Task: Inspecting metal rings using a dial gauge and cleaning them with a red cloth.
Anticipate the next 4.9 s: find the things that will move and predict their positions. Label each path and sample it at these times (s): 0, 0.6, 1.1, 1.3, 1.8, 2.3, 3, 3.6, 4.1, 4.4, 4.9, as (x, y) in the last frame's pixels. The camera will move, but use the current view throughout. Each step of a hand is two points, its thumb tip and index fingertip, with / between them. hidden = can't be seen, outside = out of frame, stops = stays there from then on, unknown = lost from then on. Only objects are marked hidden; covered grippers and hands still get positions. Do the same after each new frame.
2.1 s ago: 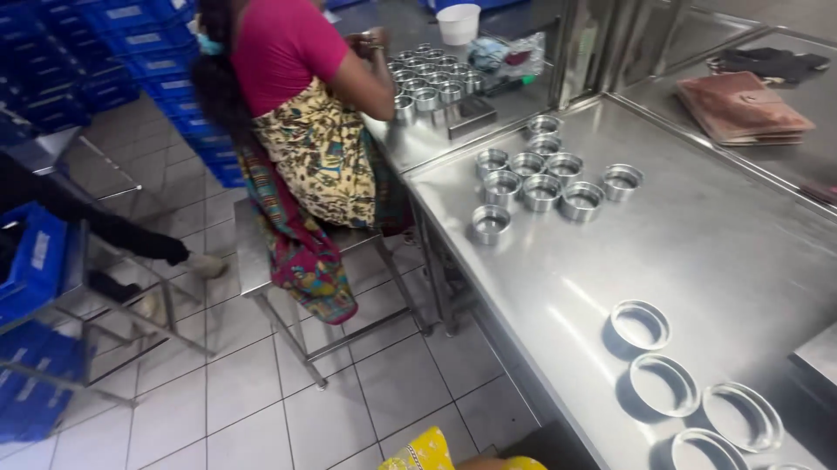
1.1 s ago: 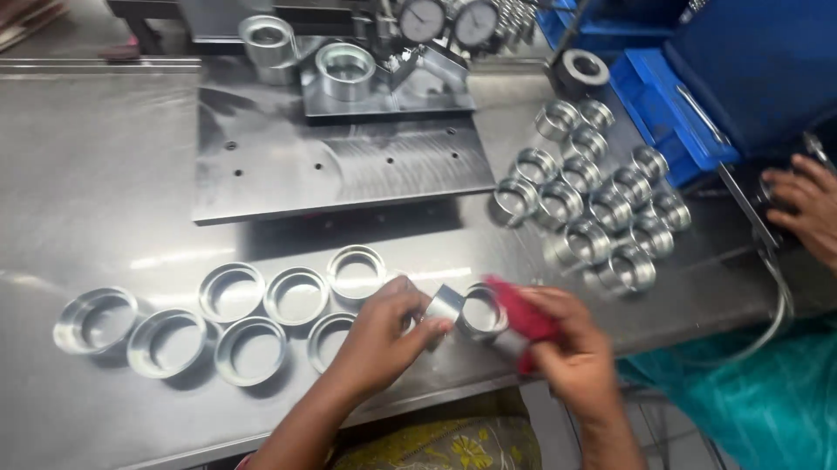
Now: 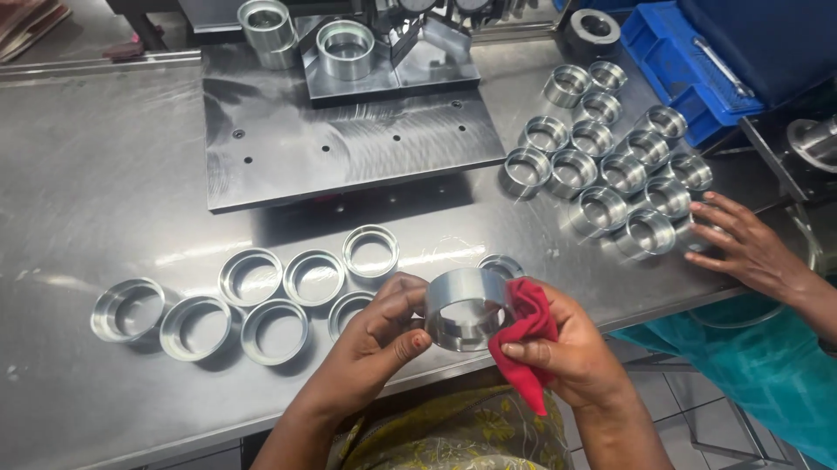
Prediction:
red cloth: (526, 337) (452, 333) (575, 315) (584, 309) (510, 303) (531, 354) (497, 310) (494, 301) (488, 302) (486, 296) (442, 293)
metal ring: (314, 278) (314, 278) (314, 278) (314, 278) (314, 278) (314, 278) (314, 278) (314, 278) (314, 278) (314, 278) (230, 344)
metal ring: (370, 252) (370, 252) (370, 252) (370, 252) (370, 252) (370, 252) (370, 252) (370, 252) (370, 252) (370, 252) (325, 287)
metal ring: (466, 309) (434, 299) (417, 292) (417, 292) (417, 292) (417, 292) (417, 292) (403, 299) (398, 325) (413, 332) (382, 329)
metal ring: (500, 270) (500, 270) (517, 283) (504, 281) (520, 342) (508, 317) (475, 279) (434, 261) (434, 261) (434, 261) (407, 267)
left hand: (431, 335)/(451, 297) (414, 305)/(441, 259) (495, 324)/(505, 310) (504, 313)/(501, 305) (518, 378)/(496, 362) (498, 359)/(489, 348) (351, 304)/(351, 245) (407, 324)/(396, 320) (370, 342)/(402, 319) (432, 364)/(415, 349) (417, 355)/(381, 314)
right hand: (514, 345)/(498, 296) (469, 345)/(446, 312) (580, 322)/(578, 282) (580, 314)/(589, 268) (511, 330)/(493, 290) (527, 342)/(503, 312) (499, 317)/(491, 288) (499, 313)/(489, 270) (493, 315)/(481, 276) (492, 316)/(475, 260) (434, 339)/(378, 257)

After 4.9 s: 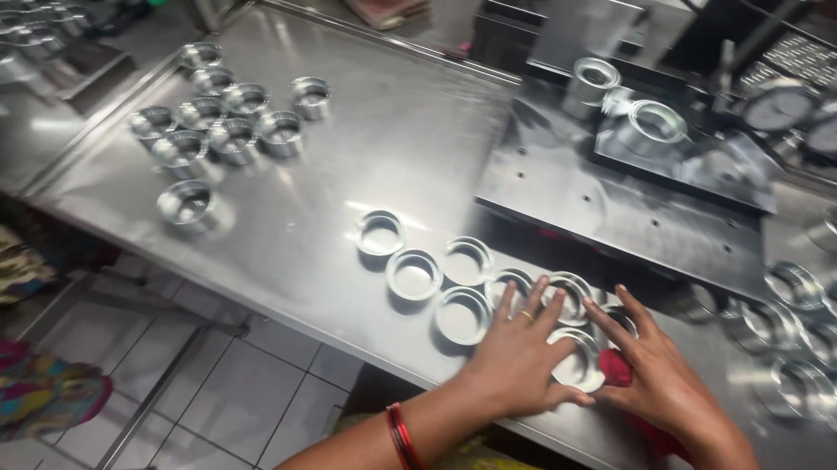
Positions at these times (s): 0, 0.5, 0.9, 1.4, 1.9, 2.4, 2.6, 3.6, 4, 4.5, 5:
red cloth: (615, 368) (529, 333) (441, 282) (364, 236) (491, 310) (549, 309) (593, 314) hidden hidden hidden hidden
metal ring: (379, 235) (353, 201) (322, 179) (285, 154) hidden hidden hidden hidden hidden hidden hidden
metal ring: (413, 275) (366, 246) (300, 222) (213, 187) hidden hidden hidden hidden hidden hidden hidden
metal ring: (467, 261) (428, 225) (369, 188) (350, 157) hidden hidden hidden hidden hidden hidden hidden
metal ring: (463, 315) (384, 297) (294, 275) (212, 237) hidden hidden hidden hidden hidden hidden hidden
metal ring: (510, 290) (423, 261) (326, 232) (227, 197) hidden hidden hidden hidden hidden hidden hidden
metal ring: (565, 295) (490, 264) (399, 230) (321, 188) hidden hidden hidden hidden hidden hidden hidden
metal ring: (575, 359) (485, 319) (392, 272) (305, 229) hidden hidden hidden hidden hidden hidden hidden
metal ring: (615, 324) (532, 284) (432, 241) (347, 196) hidden hidden hidden hidden hidden hidden hidden
metal ring: outside outside outside outside outside outside outside (794, 122) (806, 129) (748, 242) (549, 289)
metal ring: (761, 313) (761, 313) (761, 313) (761, 313) (761, 313) (761, 313) (761, 313) (743, 334) (735, 343) (788, 234) (722, 139)
left hand: (586, 404)/(562, 347) (499, 369)/(481, 310) (410, 308)/(395, 261) (326, 257)/(310, 219) (322, 240)/(306, 204) (508, 298)/(522, 266) (580, 357)/(607, 333) (504, 282)/(508, 269) (729, 208)/(767, 158) (668, 271)/(692, 265) (546, 311)/(533, 299)
right hand: (588, 402)/(584, 299) (506, 361)/(504, 259) (425, 310)/(418, 221) (349, 259)/(337, 193) (451, 324)/(471, 264) (742, 360)/(767, 338) (761, 372)/(784, 364) (755, 184)/(773, 153) (708, 373)/(733, 342) (788, 255)/(804, 243) (740, 165)/(749, 132)

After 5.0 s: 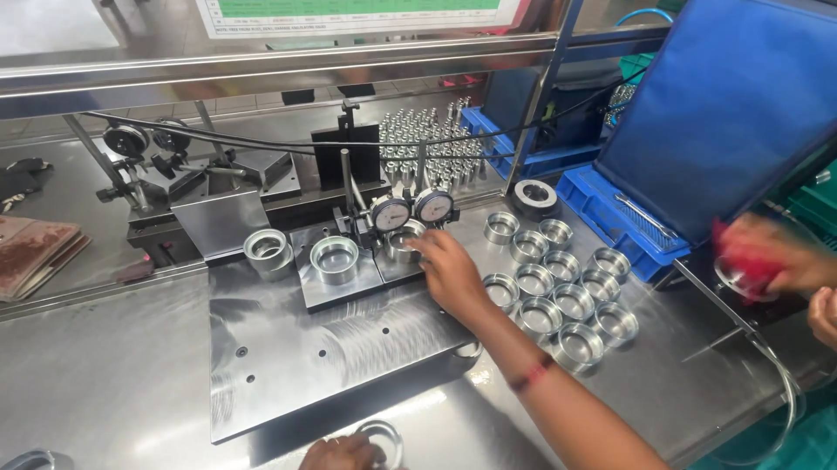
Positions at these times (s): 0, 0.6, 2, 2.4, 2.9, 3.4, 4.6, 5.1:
metal ring: (466, 350) (494, 386) (415, 263) (445, 408) (411, 408) hidden hidden hidden
metal ring: (497, 292) (497, 292) (500, 276) (422, 243) (407, 234) (483, 418) hidden hidden
metal ring: (539, 319) (539, 319) (539, 319) (539, 319) (536, 313) (433, 254) (431, 310) hidden
metal ring: (579, 345) (579, 345) (579, 345) (579, 345) (579, 345) (579, 345) (459, 271) (402, 246)
left hand: (389, 466)/(373, 460) (414, 281)/(409, 252) (416, 295)/(410, 284) (435, 438)/(436, 431) (424, 282)/(415, 244) (470, 449)/(470, 441) (417, 360)/(420, 350) (443, 449)/(427, 440)
right hand: (424, 265)/(410, 242) (499, 421)/(498, 402) (493, 299)/(498, 286) (418, 268)/(412, 259) (531, 343)/(531, 332) (438, 282)/(429, 275) (465, 301)/(460, 290) (437, 271)/(432, 249)

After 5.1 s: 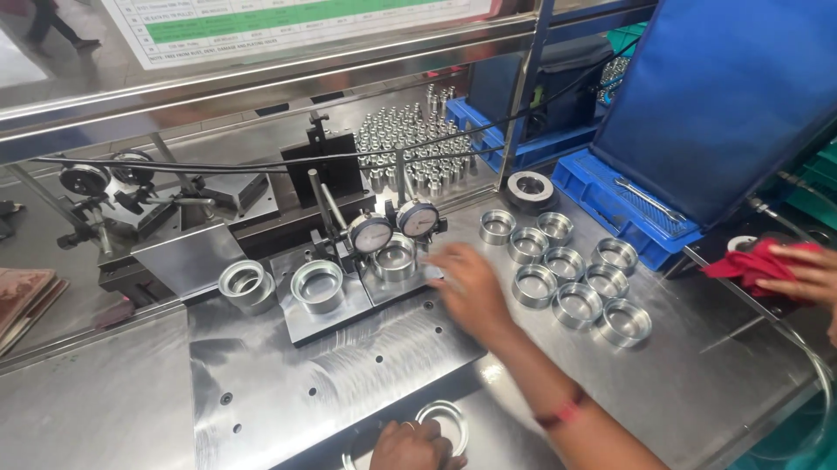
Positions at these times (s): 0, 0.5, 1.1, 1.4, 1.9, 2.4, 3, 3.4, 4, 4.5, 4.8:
metal ring: (577, 305) (590, 339) (415, 286) (405, 264) (413, 273) (522, 448) (500, 457) (500, 457) hidden hidden hidden
metal ring: (535, 285) (535, 285) (535, 285) (535, 285) (563, 320) (420, 269) (420, 264) (450, 317) (523, 406) (502, 411) (502, 411)
metal ring: (564, 265) (564, 265) (564, 265) (564, 265) (564, 265) (564, 265) (587, 276) (511, 274) (421, 255) (422, 259) (458, 340)
metal ring: (528, 244) (528, 244) (528, 244) (528, 244) (528, 244) (528, 244) (528, 244) (528, 244) (528, 244) (571, 289) (494, 276)
left hand: (456, 466)/(440, 457) (413, 294)/(405, 266) outside outside (419, 298)/(416, 281) outside (457, 350)/(451, 314) (446, 360)/(447, 345) (522, 442)/(515, 435) (438, 298)/(428, 259) (457, 384)/(458, 365)
right hand: (433, 282)/(426, 259) (581, 361)/(587, 347) (422, 309)/(419, 301) (426, 279)/(409, 267) (562, 342)/(564, 327) (421, 294)/(418, 286) (561, 315)/(577, 282) (507, 303)/(506, 287) (470, 266)/(464, 253) (560, 307)/(564, 293) (498, 303)/(496, 290)

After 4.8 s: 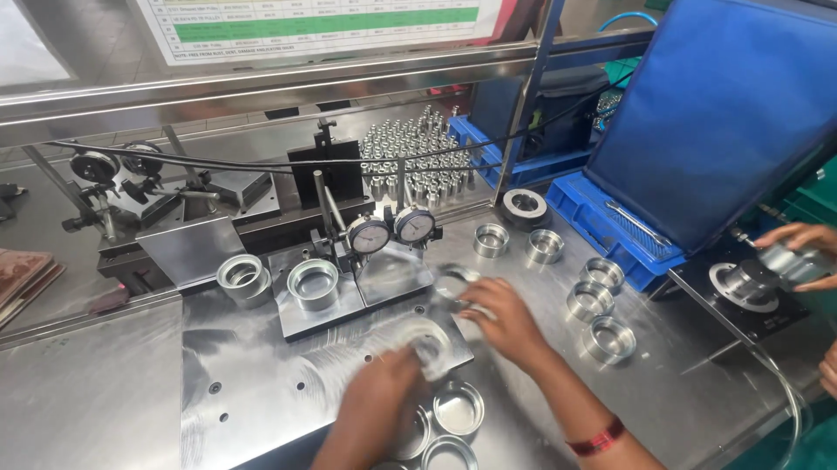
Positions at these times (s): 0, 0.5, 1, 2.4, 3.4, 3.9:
metal ring: (455, 283) (387, 266) (382, 272) hidden hidden hidden
metal ring: (490, 240) (490, 240) (498, 275) (386, 263) hidden hidden
metal ring: (544, 245) (544, 245) (544, 245) (540, 270) (388, 253) (388, 255)
metal ring: (608, 339) (608, 339) (608, 339) (608, 339) (608, 339) (566, 343)
left hand: (420, 390)/(421, 372) outside (431, 343)/(418, 286) (333, 434)/(329, 411) (366, 401)/(363, 382) (391, 375)/(385, 358)
right hand: (463, 313)/(461, 300) (417, 280)/(406, 266) (494, 300)/(495, 281) (526, 293)/(538, 268) (406, 275)/(392, 257) (557, 375)/(565, 352)

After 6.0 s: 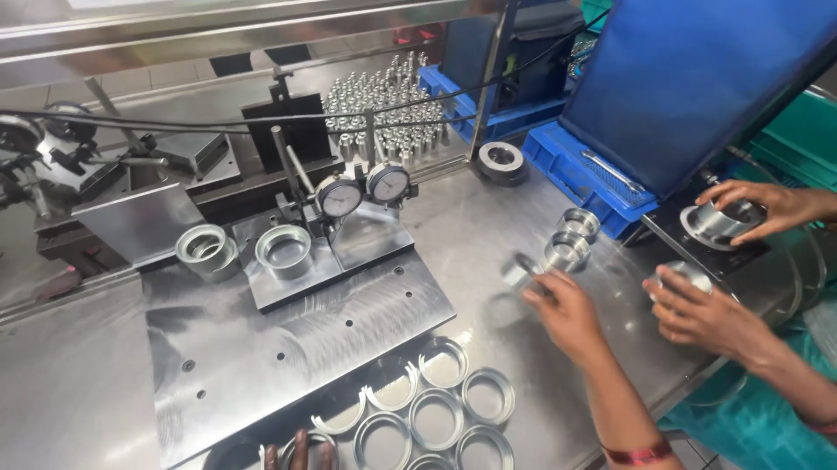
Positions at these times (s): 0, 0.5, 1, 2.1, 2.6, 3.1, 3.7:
metal ring: (566, 251) (566, 251) (566, 251) (566, 251) (566, 251) (556, 273) (368, 257)
metal ring: (523, 272) (355, 215) (397, 235) hidden hidden hidden hidden
metal ring: (683, 281) (683, 281) (617, 299) (373, 224) (506, 333) (476, 335) hidden
right hand: (525, 295)/(529, 279) (377, 236)/(358, 225) (590, 321)/(609, 298) (376, 255)/(373, 240) (505, 358)/(510, 344) (539, 297)/(556, 263) (387, 279)/(382, 269)

